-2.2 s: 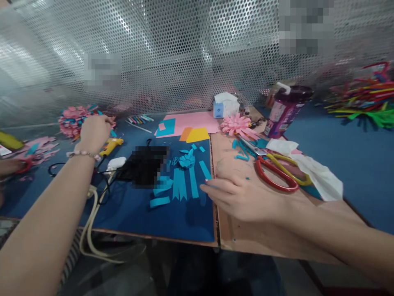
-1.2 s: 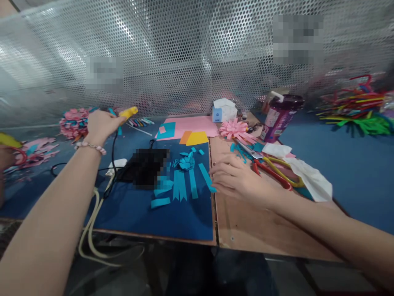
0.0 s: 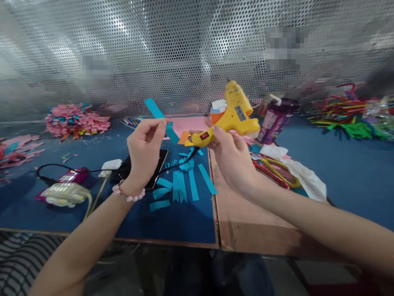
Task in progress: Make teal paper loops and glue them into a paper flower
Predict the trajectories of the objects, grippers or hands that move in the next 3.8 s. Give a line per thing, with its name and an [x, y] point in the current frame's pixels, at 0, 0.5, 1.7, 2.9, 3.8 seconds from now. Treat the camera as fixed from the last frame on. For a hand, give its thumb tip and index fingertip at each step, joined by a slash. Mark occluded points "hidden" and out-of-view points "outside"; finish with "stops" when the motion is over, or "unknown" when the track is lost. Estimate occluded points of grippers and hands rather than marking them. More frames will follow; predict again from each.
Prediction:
yellow hot glue gun: [234, 117] [223, 159] [216, 168] [217, 167] [222, 164]
teal paper strip: [161, 118] [172, 127] [182, 135] [181, 134] [179, 133]
left hand: [164, 124]/[170, 123] [179, 138]/[170, 124] [182, 147]/[178, 140] stops
right hand: [214, 126]/[204, 129] [217, 167]/[217, 180] [207, 178]/[212, 188] [208, 176]/[213, 186] [214, 171]/[218, 186]

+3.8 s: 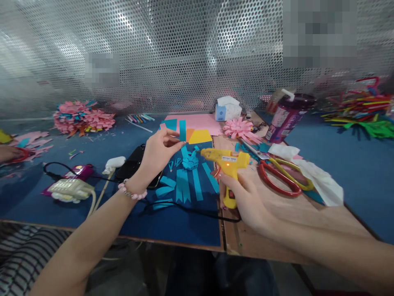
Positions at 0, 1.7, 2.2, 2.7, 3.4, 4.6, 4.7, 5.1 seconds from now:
yellow hot glue gun: [228, 164] hidden hidden [113, 141] stops
teal paper strip: [183, 130] [111, 97] [128, 104] [173, 126] [217, 170] [216, 175] stops
left hand: [185, 144]/[180, 137] [122, 101]/[119, 104] [137, 109]/[133, 109] [178, 134]/[174, 132] [220, 177]/[215, 178] [211, 171]/[215, 169] stops

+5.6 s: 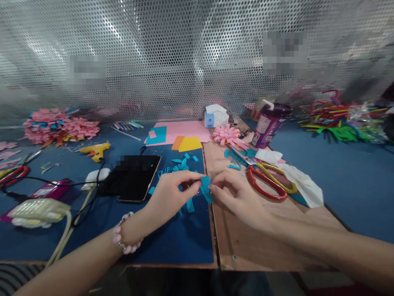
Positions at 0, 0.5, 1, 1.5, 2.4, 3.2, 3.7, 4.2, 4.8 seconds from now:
teal paper strip: [206, 187] [208, 192] [209, 198] [209, 200] [209, 197] [209, 199] stops
left hand: [201, 184]/[207, 178] [200, 187]/[209, 184] [203, 196]/[210, 193] [204, 199]/[211, 195] [203, 196]/[211, 192] [202, 193]/[210, 194] [203, 195]/[209, 194] [206, 194]/[208, 196] [207, 197]/[213, 197]
right hand: [211, 186]/[214, 191] [215, 193]/[215, 184] [217, 199]/[215, 193] [217, 198]/[214, 194] [220, 199]/[217, 192] [222, 196]/[220, 188] [218, 194]/[220, 190] [216, 192]/[217, 190] [217, 198]/[218, 197]

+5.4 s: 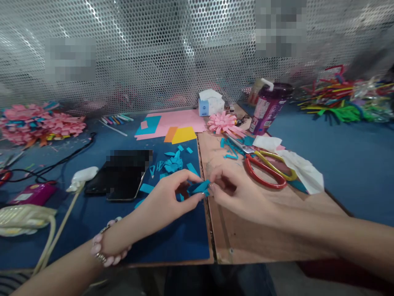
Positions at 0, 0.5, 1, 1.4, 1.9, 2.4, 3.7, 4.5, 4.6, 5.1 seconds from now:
left hand: [203, 195]/[203, 186] [200, 191]/[204, 183] [197, 190]/[204, 182] [197, 189]/[203, 182] [200, 187]/[199, 179] [199, 182]/[201, 178] [200, 182]/[198, 185] [198, 177]/[196, 183] stops
right hand: [212, 186]/[214, 188] [213, 186]/[213, 187] [214, 189]/[213, 187] [213, 188]/[213, 187] [214, 188]/[214, 187] [214, 188]/[207, 179] [212, 188]/[209, 186] [209, 193]/[206, 182] [208, 191]/[206, 180] [210, 185]/[208, 183]

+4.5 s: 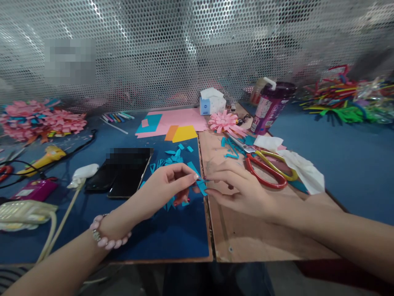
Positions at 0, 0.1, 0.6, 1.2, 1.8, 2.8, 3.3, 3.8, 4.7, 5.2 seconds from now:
teal paper strip: [199, 182] [199, 181] [199, 181] [200, 180] [194, 175] [194, 177] [200, 195] [200, 196] [199, 194] [198, 191]
left hand: [198, 175]/[197, 181] [198, 174]/[196, 181] [197, 173]/[194, 183] [198, 173]/[196, 183] [196, 170]/[193, 178] [197, 179]/[195, 176] [198, 201]/[203, 190] [199, 202]/[204, 192] [197, 200]/[203, 189] [196, 197]/[201, 186]
right hand: [209, 191]/[206, 181] [209, 190]/[206, 179] [210, 184]/[209, 181] [212, 182]/[210, 183] [225, 165]/[221, 171] [207, 190]/[204, 173] [208, 213]/[206, 185] [210, 207]/[211, 189] [211, 201]/[209, 187] [212, 199]/[209, 187]

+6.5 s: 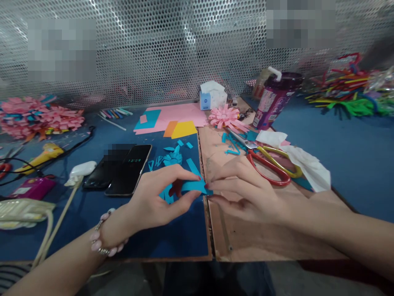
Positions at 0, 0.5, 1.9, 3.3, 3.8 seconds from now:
teal paper strip: [194, 187] [198, 178] [145, 215] [142, 198] [140, 197]
left hand: [195, 191]/[198, 183] [202, 197]/[202, 169] [132, 226]/[141, 211] [134, 204]/[143, 195] [132, 210]/[140, 183]
right hand: [212, 197]/[210, 189] [220, 185]/[220, 187] [170, 196]/[167, 202] [188, 167]/[181, 163] [214, 187]/[195, 180]

